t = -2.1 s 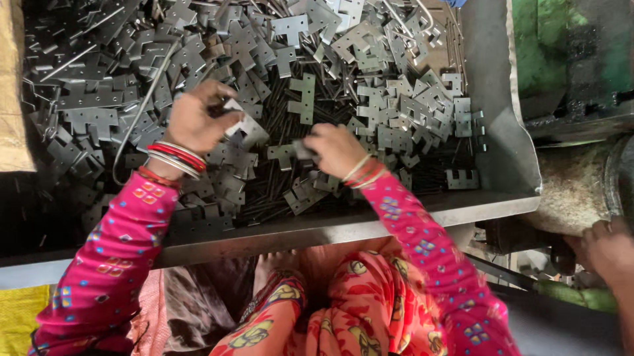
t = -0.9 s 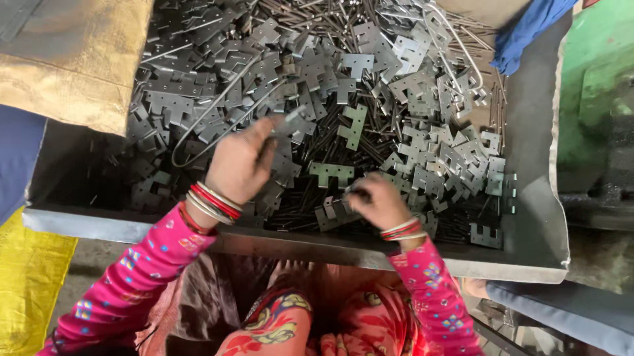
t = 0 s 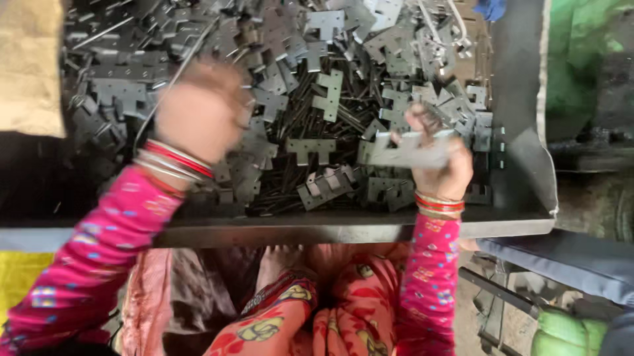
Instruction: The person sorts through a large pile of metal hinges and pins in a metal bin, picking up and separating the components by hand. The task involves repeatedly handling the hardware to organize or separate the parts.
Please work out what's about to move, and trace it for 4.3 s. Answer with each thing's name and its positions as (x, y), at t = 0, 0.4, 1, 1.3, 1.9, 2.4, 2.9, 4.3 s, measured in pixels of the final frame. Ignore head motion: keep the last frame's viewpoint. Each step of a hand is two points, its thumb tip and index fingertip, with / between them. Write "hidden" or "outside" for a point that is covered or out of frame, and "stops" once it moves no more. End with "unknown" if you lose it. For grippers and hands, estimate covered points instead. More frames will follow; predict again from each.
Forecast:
steel hinge leaf: (311, 150) (328, 153) (312, 97) (277, 60) (303, 117) (200, 39) hidden hidden
steel hinge leaf: (406, 150) (363, 103) (345, 110) (432, 109) (305, 119) (208, 43) hidden hidden
steel hinge leaf: hidden hidden hidden hidden hidden (381, 146) (383, 130) (359, 109)
left hand: (228, 117)/(225, 103) (315, 147)/(314, 143) (300, 109)/(296, 94) (273, 70)/(272, 56) (294, 132)/(297, 111) (169, 88)/(176, 70) (71, 5)/outside (297, 81)/(298, 65)
right hand: (449, 149)/(424, 127) (361, 114)/(367, 108) (349, 125)/(356, 113) (429, 94)/(419, 92) (370, 169)/(362, 140) (379, 149)/(387, 141) (403, 131)/(398, 128) (351, 120)/(361, 109)

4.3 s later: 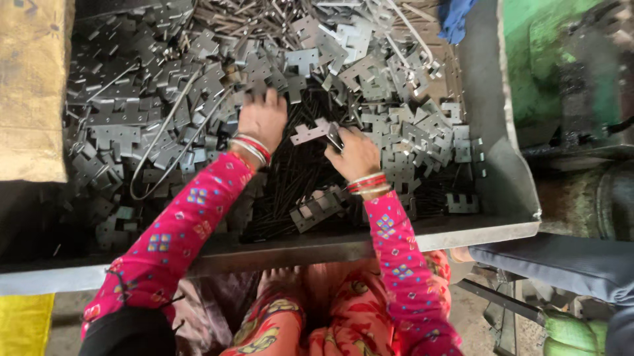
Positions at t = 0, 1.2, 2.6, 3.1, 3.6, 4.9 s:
steel hinge leaf: (335, 138) (276, 140) hidden hidden hidden hidden
steel hinge leaf: hidden hidden (352, 182) (348, 183) (371, 175) (356, 169)
left hand: (275, 118)/(275, 104) (272, 154)/(268, 140) outside (279, 136)/(273, 118) (275, 132)/(270, 117) (297, 148)/(297, 144)
right hand: (329, 150)/(337, 138) (334, 185)/(334, 158) (353, 199)/(357, 182) (346, 198)/(357, 179) (384, 166)/(389, 152) (368, 175)/(373, 167)

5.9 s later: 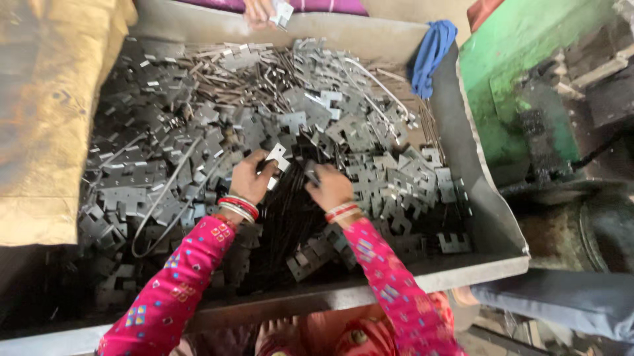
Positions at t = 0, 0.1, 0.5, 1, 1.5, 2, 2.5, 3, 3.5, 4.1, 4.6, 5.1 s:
steel hinge leaf: (276, 161) (271, 151) (320, 196) hidden hidden hidden hidden hidden hidden hidden hidden hidden
interlocked steel hinge leaves: (311, 257) (311, 257) (311, 257) (311, 257) (311, 257) (311, 257) (311, 257) (311, 257) (311, 257) (304, 251) (352, 208) (297, 190)
steel hinge leaf: (312, 173) (341, 163) (327, 193) hidden hidden hidden hidden hidden hidden hidden hidden hidden
steel hinge leaf: (343, 244) (343, 244) (343, 244) (343, 244) (332, 225) (349, 165) (308, 182) (365, 196) (306, 188) hidden hidden hidden
steel hinge leaf: hidden hidden hidden hidden hidden hidden (290, 173) (262, 165) (295, 178) hidden hidden hidden
steel hinge leaf: hidden hidden hidden hidden hidden hidden hidden hidden hidden hidden (242, 167) (219, 180)
left hand: (273, 163)/(272, 162) (270, 157)/(273, 157) (315, 205)/(310, 184) outside (249, 191)/(240, 175) (269, 181)/(254, 171) (279, 175)/(276, 174) (244, 157)/(251, 167) (290, 199)/(285, 183) (27, 162)/(12, 159) (260, 191)/(261, 188) (221, 166)/(220, 165)
right hand: (313, 182)/(319, 169) (333, 176)/(333, 168) (334, 184)/(309, 187) (321, 177)/(327, 135) (341, 228)/(343, 214) (345, 171)/(339, 174) (320, 191)/(319, 178) (371, 168)/(360, 172) (307, 191)/(294, 189) (323, 250)/(314, 242) (370, 192)/(370, 187) (303, 194)/(297, 186)

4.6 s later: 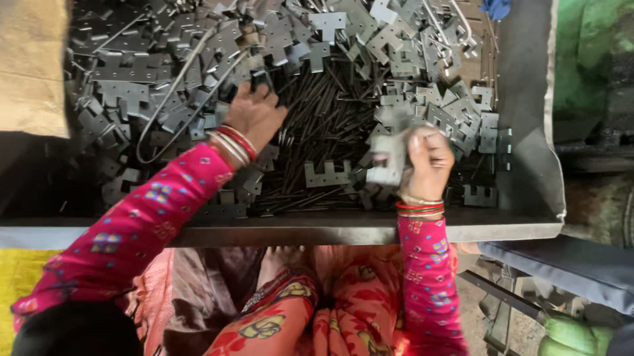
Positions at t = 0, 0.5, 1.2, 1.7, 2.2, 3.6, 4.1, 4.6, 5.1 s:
interlocked steel hinge leaves: (388, 156) (322, 123) (344, 141) hidden hidden hidden hidden hidden hidden
steel hinge leaf: (261, 83) (232, 96) (295, 118) hidden hidden hidden hidden hidden hidden
steel hinge leaf: (328, 174) (328, 174) (328, 174) (330, 157) (333, 138) (303, 149) (290, 140) hidden hidden
steel hinge leaf: hidden hidden hidden hidden hidden hidden hidden (403, 133) (453, 163)
left hand: (278, 117)/(279, 113) (236, 78)/(234, 76) (305, 127)/(301, 102) (4, 29)/outside (168, 78)/(162, 58) (297, 145)/(295, 124) (276, 147)/(276, 133) (289, 182)/(315, 159) outside
right hand: (410, 141)/(411, 135) (326, 128)/(322, 118) (351, 123)/(337, 129) (316, 187)/(304, 165) (351, 133)/(357, 124) (320, 139)/(315, 123) (385, 116)/(400, 111) (403, 131)/(395, 125) (448, 141)/(467, 132)

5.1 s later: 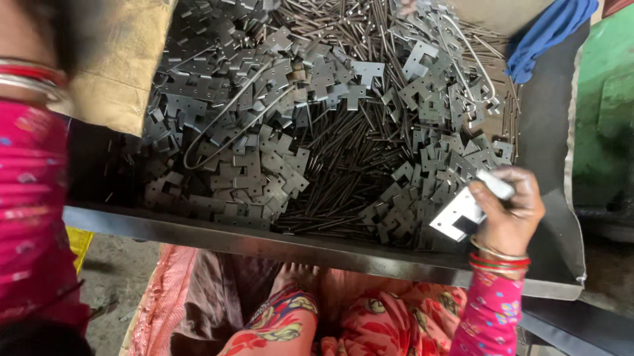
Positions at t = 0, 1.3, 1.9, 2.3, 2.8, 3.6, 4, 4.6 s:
steel hinge leaf: (471, 206) (327, 169) (396, 181) (317, 164) hidden hidden hidden hidden
steel hinge leaf: hidden hidden (319, 117) (316, 161) hidden hidden hidden hidden
steel hinge leaf: hidden hidden hidden hidden (414, 174) (458, 180) (301, 209) (304, 196)
steel hinge leaf: hidden hidden hidden hidden hidden hidden (294, 139) (280, 119)
left hand: (90, 41)/(91, 11) (313, 166)/(304, 145) (310, 132)/(323, 113) (307, 171)/(312, 150) (80, 46)/(72, 40) (301, 169)/(304, 164) (295, 142)/(286, 139) (285, 109)/(283, 112)
right hand: (467, 185)/(485, 179) (341, 168)/(335, 158) (397, 164)/(391, 153) (380, 171)/(396, 165) (401, 179)/(418, 167) (432, 180)/(438, 162) (316, 207)/(310, 201) (323, 202)/(320, 197)

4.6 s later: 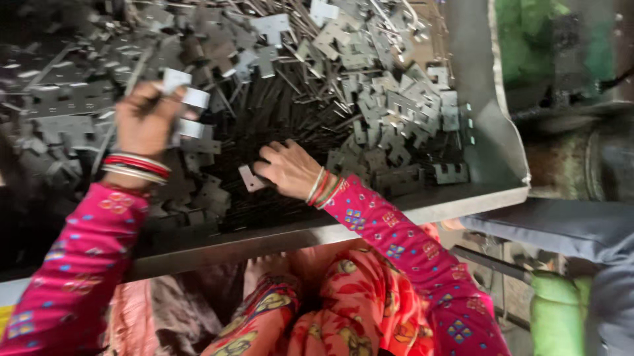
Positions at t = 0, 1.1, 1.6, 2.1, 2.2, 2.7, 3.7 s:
steel hinge leaf: (251, 178) (347, 138) (253, 140) hidden hidden hidden hidden
steel hinge leaf: (185, 102) (243, 124) (250, 138) hidden hidden hidden hidden
steel hinge leaf: hidden hidden (344, 165) (381, 149) (392, 160) (400, 144) (342, 115)
left hand: (187, 89)/(187, 93) (237, 111)/(244, 96) (239, 159)/(237, 128) outside outside (208, 130)/(209, 123) (154, 69)/(154, 65)
right hand: (273, 178)/(267, 173) (342, 123)/(318, 117) (337, 178)/(343, 162) (405, 146)/(398, 123) (408, 149)/(398, 135) (401, 135)/(384, 114) (320, 117)/(319, 114)

